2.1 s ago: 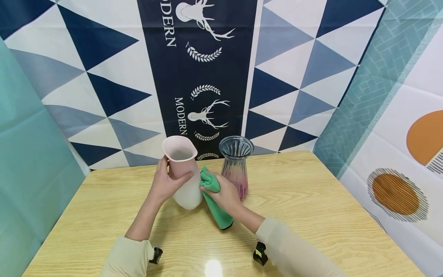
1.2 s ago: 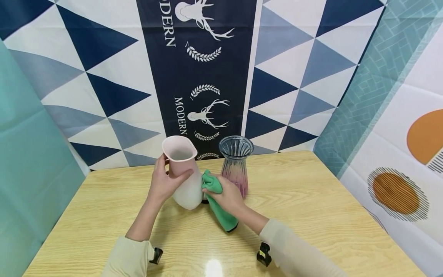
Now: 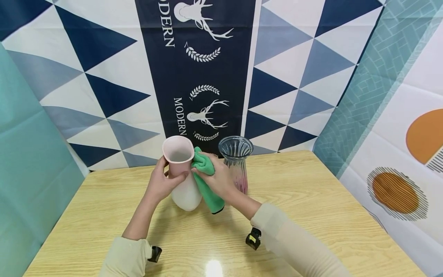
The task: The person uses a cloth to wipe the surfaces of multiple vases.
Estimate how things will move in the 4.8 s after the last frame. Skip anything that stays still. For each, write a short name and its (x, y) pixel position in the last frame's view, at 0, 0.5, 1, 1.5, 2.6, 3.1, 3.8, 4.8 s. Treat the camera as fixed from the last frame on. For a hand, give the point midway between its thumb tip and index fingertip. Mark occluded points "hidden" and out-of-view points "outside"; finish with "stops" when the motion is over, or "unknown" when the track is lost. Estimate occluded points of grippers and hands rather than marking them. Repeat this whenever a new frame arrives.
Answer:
green cloth: (207, 181) (208, 185) (211, 194) (214, 202) (211, 180) (207, 178) (207, 184) (211, 196)
right hand: (203, 161) (204, 166) (206, 176) (210, 184) (209, 161) (202, 157) (202, 165) (206, 177)

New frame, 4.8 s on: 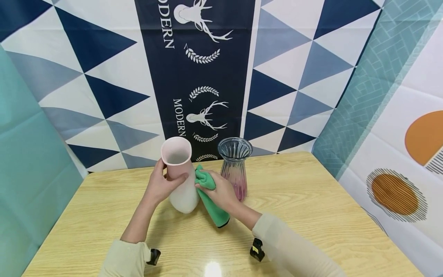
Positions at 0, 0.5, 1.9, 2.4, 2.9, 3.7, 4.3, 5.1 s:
green cloth: (210, 197) (211, 200) (214, 206) (209, 186) (206, 179) (205, 182) (207, 190) (210, 200)
right hand: (205, 178) (207, 181) (209, 185) (206, 167) (203, 159) (200, 162) (202, 170) (206, 180)

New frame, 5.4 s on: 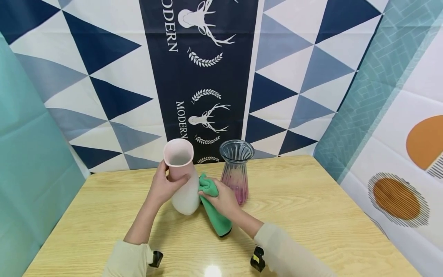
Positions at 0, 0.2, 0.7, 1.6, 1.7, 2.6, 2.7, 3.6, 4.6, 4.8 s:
green cloth: (213, 205) (215, 208) (215, 206) (209, 178) (209, 178) (207, 184) (208, 186) (214, 203) (212, 185) (209, 177)
right hand: (208, 186) (209, 188) (210, 185) (207, 159) (206, 159) (202, 164) (202, 167) (209, 184) (209, 166) (207, 158)

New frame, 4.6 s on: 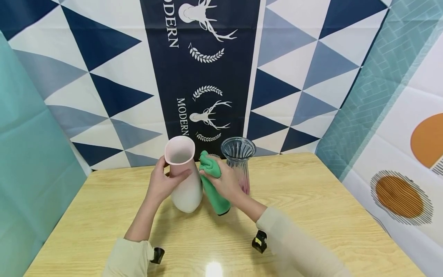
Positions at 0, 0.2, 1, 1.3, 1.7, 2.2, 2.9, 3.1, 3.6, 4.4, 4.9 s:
green cloth: (213, 183) (210, 175) (209, 181) (210, 187) (213, 195) (215, 202) (212, 196) (211, 189) (207, 177) (210, 185) (213, 195)
right hand: (211, 164) (208, 156) (204, 162) (206, 168) (208, 176) (210, 183) (210, 176) (209, 169) (205, 157) (205, 166) (209, 176)

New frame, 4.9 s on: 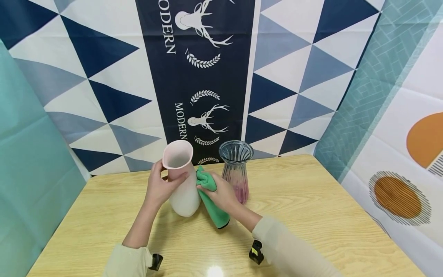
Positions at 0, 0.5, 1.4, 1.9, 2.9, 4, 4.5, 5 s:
green cloth: (211, 198) (213, 205) (214, 194) (209, 181) (206, 182) (210, 196) (213, 203) (214, 205)
right hand: (207, 179) (209, 186) (211, 176) (207, 162) (201, 162) (206, 175) (209, 183) (210, 183)

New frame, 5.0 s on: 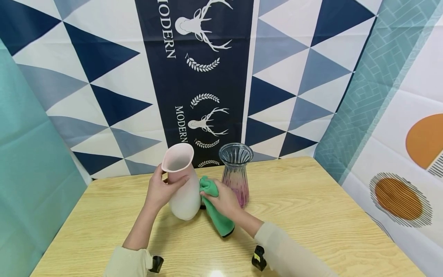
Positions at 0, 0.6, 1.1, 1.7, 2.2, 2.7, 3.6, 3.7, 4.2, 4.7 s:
green cloth: (215, 207) (212, 186) (210, 183) (209, 187) (210, 191) (213, 200) (216, 212) (216, 212) (213, 191) (212, 185)
right hand: (210, 185) (211, 167) (207, 162) (204, 166) (205, 171) (209, 179) (213, 189) (212, 188) (210, 170) (209, 164)

